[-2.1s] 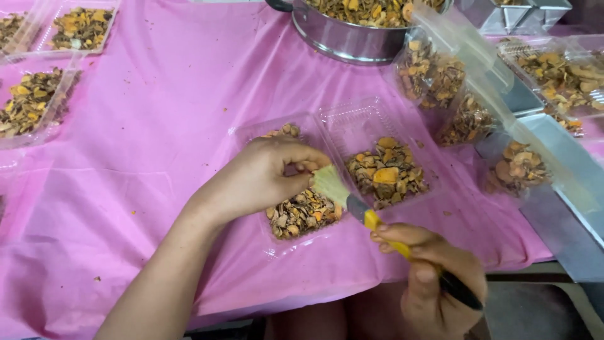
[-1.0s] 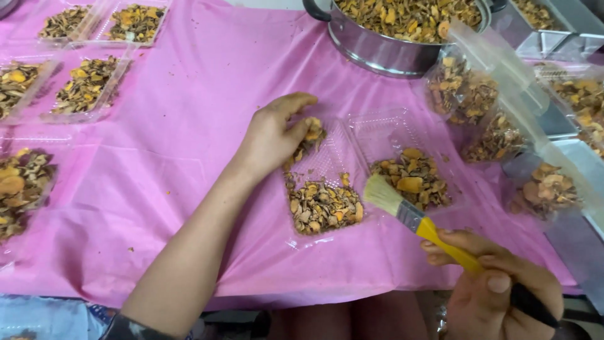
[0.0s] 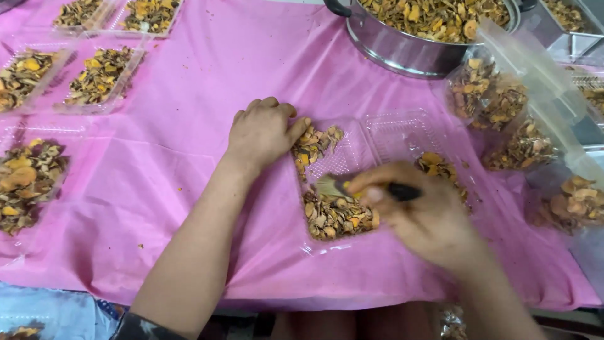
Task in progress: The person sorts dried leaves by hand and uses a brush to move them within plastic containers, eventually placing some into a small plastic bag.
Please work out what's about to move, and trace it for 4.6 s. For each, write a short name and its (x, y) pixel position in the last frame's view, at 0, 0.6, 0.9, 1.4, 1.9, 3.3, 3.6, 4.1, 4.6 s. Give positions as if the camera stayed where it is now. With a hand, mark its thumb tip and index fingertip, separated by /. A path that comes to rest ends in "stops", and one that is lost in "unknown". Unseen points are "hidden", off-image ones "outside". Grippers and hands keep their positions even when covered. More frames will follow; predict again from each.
yellow-handled paintbrush: (359, 190) (357, 147) (358, 160) (369, 160) (370, 142) (377, 160) (388, 162) (426, 144) (435, 185)
left hand: (306, 121)/(291, 121) (302, 116)/(291, 123) (301, 118)/(292, 123) (301, 118)/(294, 123) (302, 117)/(292, 124) (298, 115)/(291, 128) (297, 113)/(288, 124) (337, 214)/(337, 208) (355, 171)/(359, 169)
right hand: (368, 193)/(356, 188) (372, 132)/(361, 133) (371, 138)/(356, 145) (382, 133)/(373, 138) (396, 119)/(381, 129) (398, 131)/(383, 144) (397, 131)/(390, 144) (465, 109)/(441, 120) (491, 193)/(457, 184)

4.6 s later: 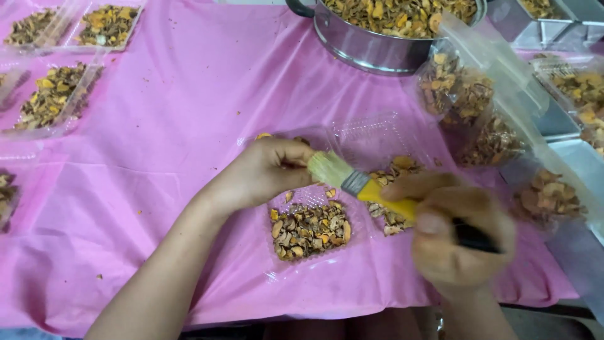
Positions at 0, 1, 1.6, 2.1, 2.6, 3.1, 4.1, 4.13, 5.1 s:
yellow-handled paintbrush: (389, 198) (445, 250) (432, 260) (446, 258) (443, 258) (441, 256) (443, 244) (443, 244) (391, 258)
left hand: (320, 183)/(323, 181) (296, 175)/(289, 166) (303, 158)/(298, 161) (319, 240)/(314, 215) (316, 198)/(321, 210) (327, 198)/(326, 206) (307, 161)/(300, 160) (309, 163)/(299, 160) (315, 204)/(324, 199)
right hand: (445, 204)/(410, 197) (516, 265)/(496, 261) (509, 270)/(484, 264) (521, 266)/(493, 259) (523, 266)/(492, 261) (518, 268)/(490, 260) (497, 275)/(489, 263) (495, 276)/(488, 263) (447, 305)/(421, 267)

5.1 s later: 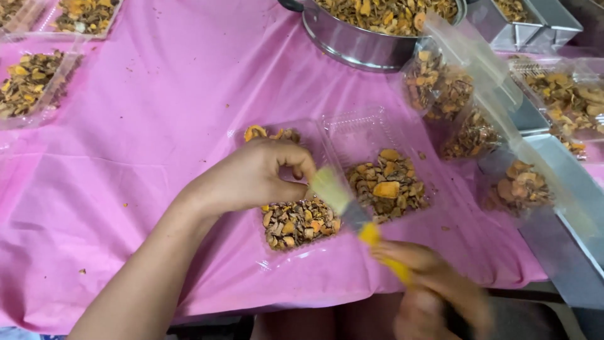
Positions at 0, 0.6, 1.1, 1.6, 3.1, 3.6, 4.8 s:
yellow-handled paintbrush: (379, 246) (430, 253) (381, 248) (453, 251) (394, 252) (399, 256) (446, 250)
left hand: (305, 195)/(315, 190) (303, 226)/(301, 209) (312, 198)/(322, 193) (317, 198)/(310, 180) (277, 167)/(295, 144) (309, 198)/(314, 199) (335, 242)/(316, 209)
right hand: (431, 288)/(408, 253) (497, 286)/(473, 280) (429, 287)/(398, 263) (514, 304)/(504, 286) (442, 305)/(430, 285) (445, 315)/(423, 283) (496, 293)/(488, 273)

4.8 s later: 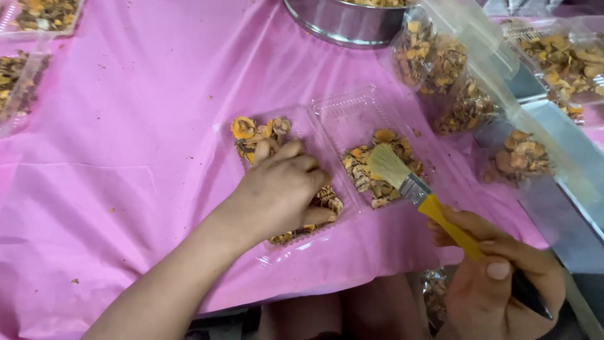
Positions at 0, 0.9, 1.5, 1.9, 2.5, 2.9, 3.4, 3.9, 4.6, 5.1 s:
yellow-handled paintbrush: (447, 223) (440, 231) (423, 241) (429, 240) (432, 242) (434, 243) (423, 240) (374, 223) (414, 226) (450, 236)
left hand: (334, 225)/(312, 194) (314, 188)/(325, 189) (312, 172)/(327, 163) (306, 203)/(298, 192) (294, 185)/(309, 182) (293, 228)/(308, 195) (304, 183)/(325, 174) (309, 163)/(328, 130) (277, 131)/(298, 110) (322, 212)/(320, 184)
right hand: (501, 263)/(491, 243) (492, 263)/(487, 247) (486, 288)/(462, 262) (485, 273)/(474, 255) (485, 270)/(473, 256) (487, 270)/(474, 258) (480, 275)/(466, 257) (427, 265)/(405, 232) (469, 256)/(445, 229) (513, 268)/(500, 245)

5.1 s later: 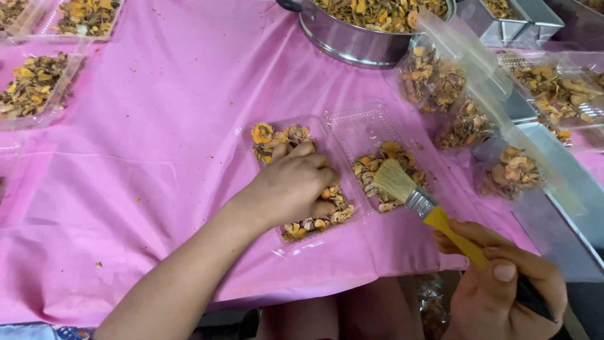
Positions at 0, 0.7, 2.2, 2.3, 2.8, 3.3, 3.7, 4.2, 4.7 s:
yellow-handled paintbrush: (451, 233) (448, 233) (422, 242) (419, 241) (381, 240) (426, 239) (425, 239) (410, 238) (404, 237)
left hand: (330, 214)/(329, 188) (308, 199)/(300, 198) (304, 202)/(307, 209) (315, 196)/(326, 198) (328, 162)/(332, 158) (335, 224)/(331, 186) (322, 182)/(334, 181) (329, 175)/(345, 149) (318, 142)/(325, 129)
right hand: (507, 260)/(495, 243) (499, 257)/(488, 244) (468, 269)/(453, 259) (460, 271)/(441, 252) (421, 266)/(405, 251) (475, 270)/(460, 258) (472, 268)/(457, 257) (458, 284)/(442, 266) (450, 268)/(438, 254)

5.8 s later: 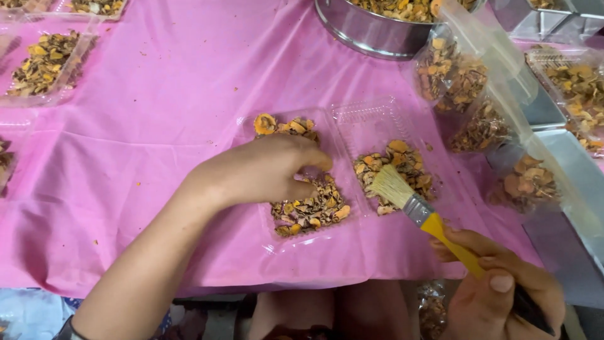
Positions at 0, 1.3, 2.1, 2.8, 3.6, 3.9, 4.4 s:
yellow-handled paintbrush: (448, 240) (397, 240) (415, 251) (425, 251) (401, 245) (394, 242) (423, 243)
left hand: (310, 195)/(324, 177) (307, 172)/(322, 169) (307, 150)/(325, 141) (317, 189)/(307, 191) (325, 161)/(334, 149) (318, 139)/(325, 127) (332, 226)/(333, 187)
right hand: (505, 273)/(492, 255) (441, 284)/(426, 266) (457, 290)/(446, 270) (472, 289)/(460, 271) (442, 294)/(416, 254) (434, 284)/(405, 249) (479, 290)/(461, 267)

